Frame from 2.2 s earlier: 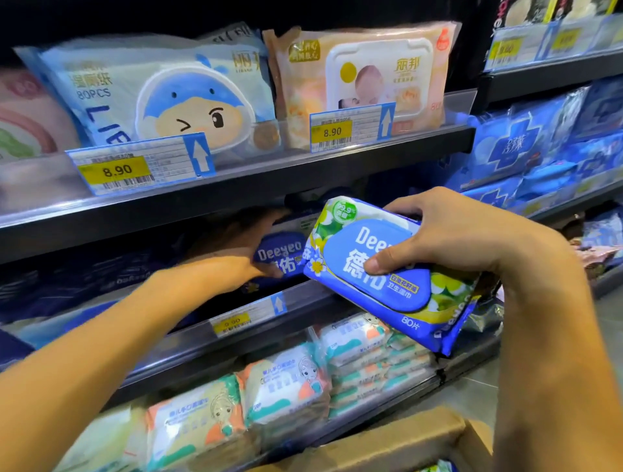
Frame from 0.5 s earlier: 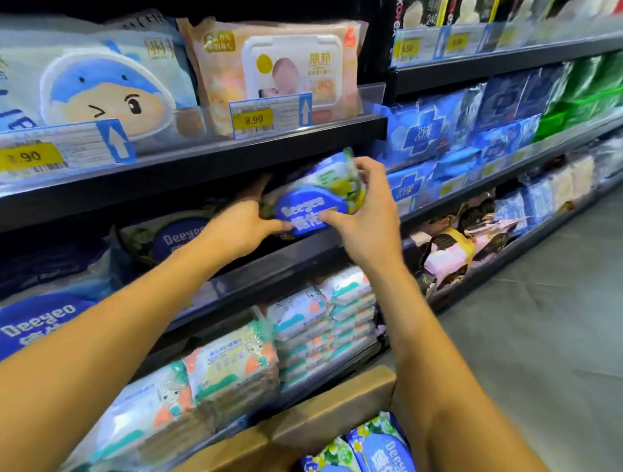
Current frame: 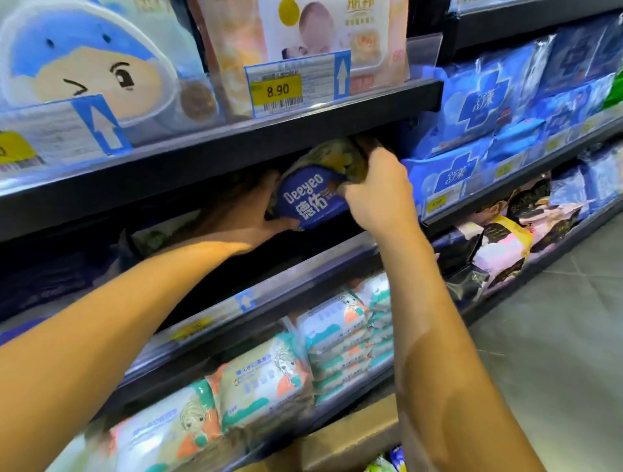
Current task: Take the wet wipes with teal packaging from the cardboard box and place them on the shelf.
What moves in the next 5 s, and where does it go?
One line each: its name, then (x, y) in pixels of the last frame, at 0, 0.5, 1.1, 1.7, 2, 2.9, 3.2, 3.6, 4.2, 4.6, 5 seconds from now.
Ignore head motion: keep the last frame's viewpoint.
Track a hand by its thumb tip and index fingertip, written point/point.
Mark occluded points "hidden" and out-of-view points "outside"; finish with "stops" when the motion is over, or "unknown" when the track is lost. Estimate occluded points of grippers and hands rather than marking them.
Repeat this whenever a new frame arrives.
blue and green floral Deeyeo wipes pack: (316, 189) (313, 194) (307, 201) (307, 201) (307, 201) (307, 201) (307, 201) (307, 201) hidden hidden hidden
blue and green floral Deeyeo wipes pack: outside outside outside outside outside outside outside (265, 419) (134, 282) (205, 260) (221, 269)
blue and green floral Deeyeo wipes pack: (389, 461) (389, 461) (389, 461) (389, 461) outside outside outside (438, 307) (379, 214) (368, 219) (371, 224)
left hand: (298, 224)/(277, 186) (295, 217)/(283, 174) (287, 299)/(275, 248) outside/(363, 451) outside outside outside outside/(190, 352) (122, 293)/(73, 258) (228, 257)/(148, 230) (217, 292)/(165, 228)
right hand: (337, 184)/(352, 153) (331, 203)/(341, 164) (376, 284)/(370, 228) outside/(424, 446) outside outside/(425, 454) outside/(411, 451) (463, 352)/(378, 207) (391, 254)/(348, 117) (377, 254)/(335, 128) (380, 262)/(335, 140)

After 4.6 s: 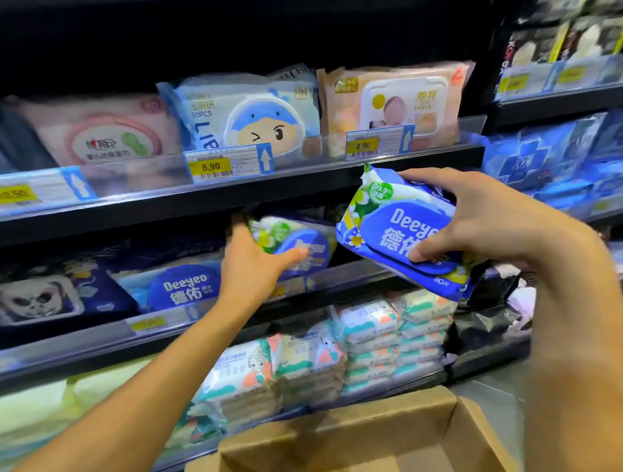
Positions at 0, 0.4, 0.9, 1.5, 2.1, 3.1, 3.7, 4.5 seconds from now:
blue and green floral Deeyeo wipes pack: (292, 247) (298, 257) (287, 265) (287, 257) (287, 257) (287, 257) (291, 258) (306, 255)
blue and green floral Deeyeo wipes pack: (409, 234) (410, 238) (389, 258) (379, 242) (406, 214) (393, 232) (387, 235) (387, 235)
left hand: (308, 247)/(259, 222) (293, 272)/(266, 223) (298, 251)/(287, 220) (367, 239)/(357, 217) (372, 231)/(358, 188) (373, 241)/(385, 202) (262, 262)/(272, 226) (130, 327)/(106, 312)
right hand: (412, 259)/(395, 173) (413, 266)/(394, 181) (391, 281)/(372, 205) (395, 246)/(420, 207) (417, 236)/(440, 192) (404, 238)/(407, 213) (307, 256)/(299, 224) (182, 287)/(173, 247)

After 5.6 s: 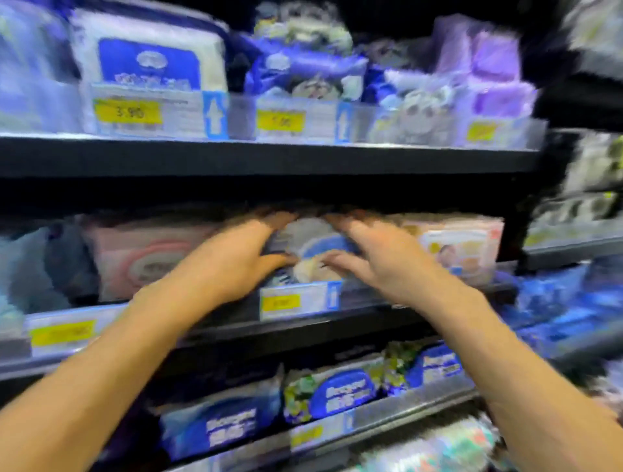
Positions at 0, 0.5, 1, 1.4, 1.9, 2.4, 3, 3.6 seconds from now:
dark blue panda wipes pack: (31, 444) (31, 444) (31, 444) (28, 429) (12, 445) stops
left hand: (299, 260)/(297, 217) (467, 249)/(426, 237) outside outside/(17, 368) outside outside outside outside
right hand: (323, 256)/(330, 222) (441, 252)/(425, 235) outside (49, 449)/(62, 364) outside outside outside outside

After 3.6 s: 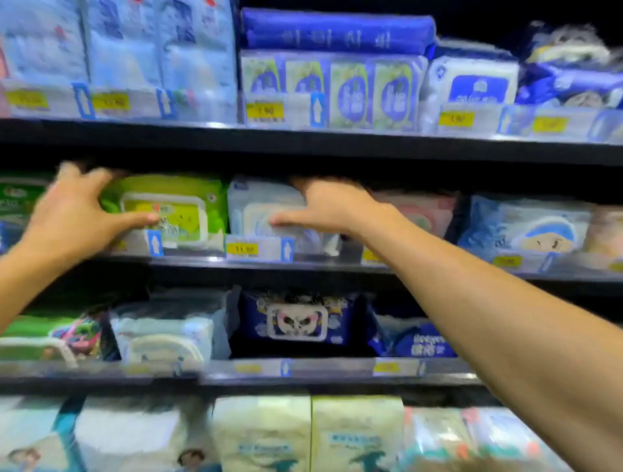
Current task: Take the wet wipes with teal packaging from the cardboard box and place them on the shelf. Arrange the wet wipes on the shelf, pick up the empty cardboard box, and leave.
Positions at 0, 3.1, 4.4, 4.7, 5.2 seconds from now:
left hand: (163, 221)/(127, 183) outside unknown
right hand: (271, 221)/(286, 185) outside unknown

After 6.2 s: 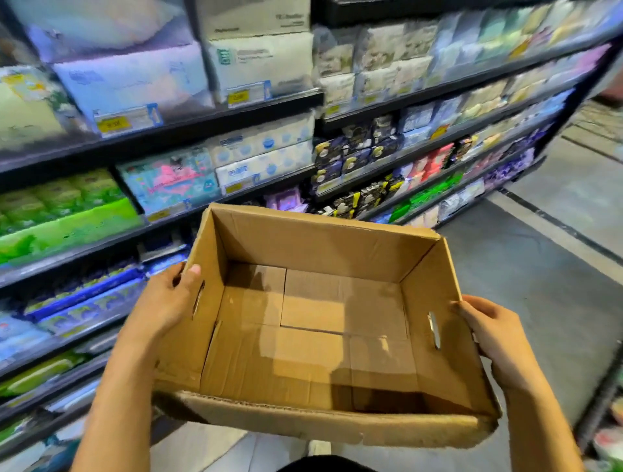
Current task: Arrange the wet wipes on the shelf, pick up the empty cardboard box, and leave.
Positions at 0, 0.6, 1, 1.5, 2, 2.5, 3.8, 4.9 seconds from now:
open cardboard box: (323, 326) (401, 273) (424, 242) (479, 236) (544, 205) (560, 182) outside outside
left hand: (199, 263)/(202, 266) (326, 199)/(319, 195) (364, 170)/(359, 164) (428, 166)/(419, 165) (492, 141)/(476, 143) (508, 132)/(502, 131) (596, 99)/(586, 98) (621, 69)/(613, 71)
right hand: (453, 297)/(448, 297) (531, 297)/(527, 299) (555, 293)/(552, 293) (601, 283)/(606, 297) outside outside outside outside

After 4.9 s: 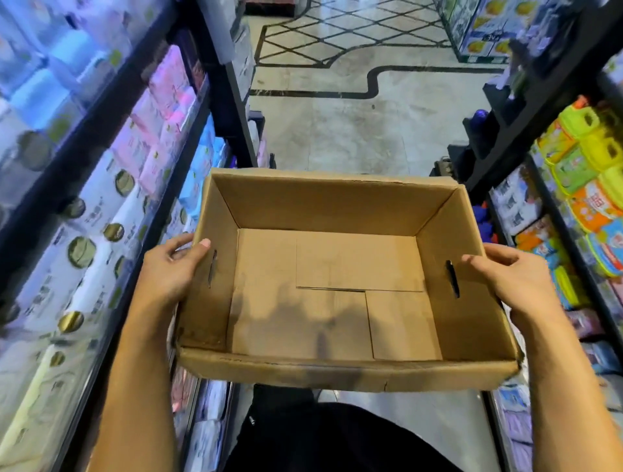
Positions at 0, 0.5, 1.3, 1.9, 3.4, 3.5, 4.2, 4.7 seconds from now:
open cardboard box: (343, 282) (306, 170) (370, 72) (379, 30) outside outside outside outside
left hand: (207, 237)/(200, 230) (217, 120)/(211, 126) (296, 36)/(288, 42) outside/(309, 6) outside outside outside outside
right hand: (460, 256)/(472, 245) (398, 158)/(409, 155) (442, 63)/(444, 62) (436, 15)/(444, 24) outside outside outside outside

